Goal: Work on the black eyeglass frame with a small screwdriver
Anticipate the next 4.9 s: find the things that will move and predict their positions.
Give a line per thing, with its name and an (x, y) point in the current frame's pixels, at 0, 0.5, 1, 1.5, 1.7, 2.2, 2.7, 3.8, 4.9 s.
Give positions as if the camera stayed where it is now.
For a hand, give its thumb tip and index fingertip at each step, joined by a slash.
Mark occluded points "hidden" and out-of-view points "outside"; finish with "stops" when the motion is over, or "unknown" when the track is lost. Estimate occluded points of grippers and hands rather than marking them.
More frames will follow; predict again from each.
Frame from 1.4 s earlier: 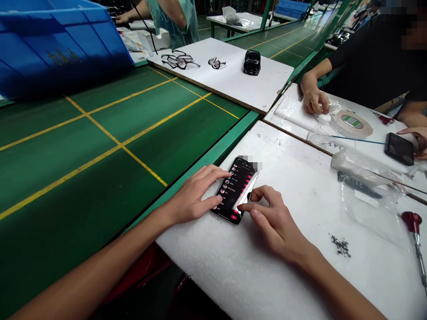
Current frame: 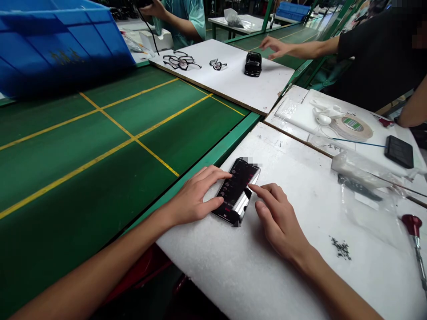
right hand: (259, 203)/(248, 187) (260, 203)/(244, 195) (262, 203)/(245, 194) (262, 204)/(244, 198) (262, 205)/(245, 199) (259, 208)/(240, 203) (259, 208)/(241, 204) (258, 217)/(239, 210) (257, 209)/(240, 206)

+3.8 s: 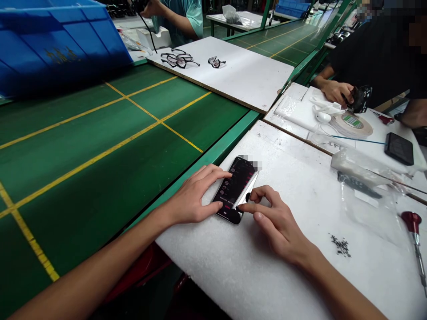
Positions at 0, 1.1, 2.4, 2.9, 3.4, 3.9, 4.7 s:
left hand: (221, 203)/(234, 178) (220, 197)/(234, 178) (223, 183)/(229, 166) (219, 182)/(229, 173) (218, 183)/(229, 174) (218, 186)/(229, 175) (224, 192)/(231, 175)
right hand: (257, 215)/(238, 209) (256, 208)/(240, 204) (265, 199)/(249, 191) (249, 180)/(246, 164) (246, 185)/(238, 171) (249, 185)/(241, 166) (250, 187)/(248, 167)

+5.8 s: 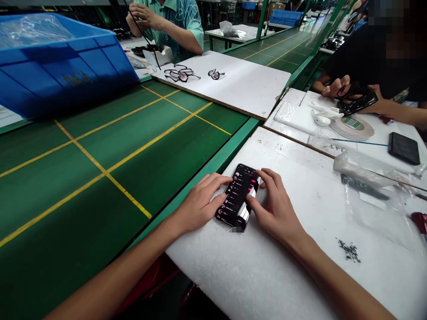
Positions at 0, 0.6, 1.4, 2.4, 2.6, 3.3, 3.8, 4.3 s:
left hand: (224, 194)/(235, 184) (225, 206)/(237, 185) stops
right hand: (251, 197)/(254, 172) (250, 198)/(253, 173) (250, 200)/(251, 174) (246, 208)/(249, 174) (244, 212)/(248, 175) (245, 209)/(248, 176) stops

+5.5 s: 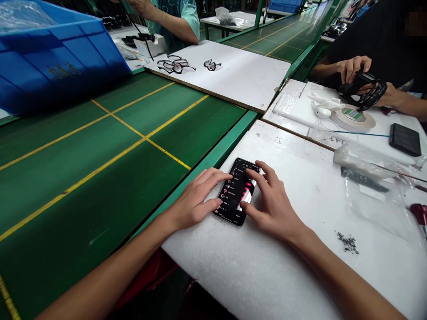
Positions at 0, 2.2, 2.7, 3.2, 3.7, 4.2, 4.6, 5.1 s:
black smartphone: (238, 191) (230, 195) (235, 191) stops
left hand: (220, 201)/(234, 180) (205, 183)/(184, 193) (212, 179)/(215, 183) (218, 192)/(225, 178) (218, 193)/(227, 179) (219, 198)/(228, 181) (221, 203)/(228, 181) (220, 199)/(228, 181)
right hand: (245, 202)/(247, 171) (250, 188)/(255, 173) (252, 185)/(264, 162) (245, 202)/(260, 164) (246, 201)/(253, 168) (245, 202)/(251, 169) (247, 201)/(251, 169) (244, 205)/(248, 171)

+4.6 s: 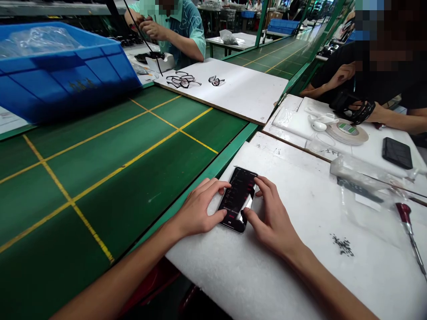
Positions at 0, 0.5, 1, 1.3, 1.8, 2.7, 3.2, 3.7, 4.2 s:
right hand: (249, 209)/(253, 179) (246, 213)/(250, 181) (246, 214)/(249, 181) (246, 216)/(249, 182) (251, 208)/(250, 182) (248, 211)/(249, 184) (244, 217)/(247, 185) (245, 215)/(247, 185) (241, 221)/(245, 187)

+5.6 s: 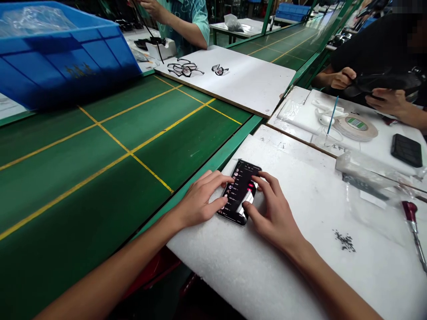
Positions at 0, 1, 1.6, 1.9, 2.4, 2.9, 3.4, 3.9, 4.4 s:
right hand: (249, 203)/(250, 178) (250, 204)/(250, 179) (251, 203)/(251, 178) (250, 198)/(256, 174) (254, 196)/(255, 176) (247, 203)/(254, 176) (251, 201)/(255, 176) (250, 202)/(262, 171) (252, 200)/(257, 174)

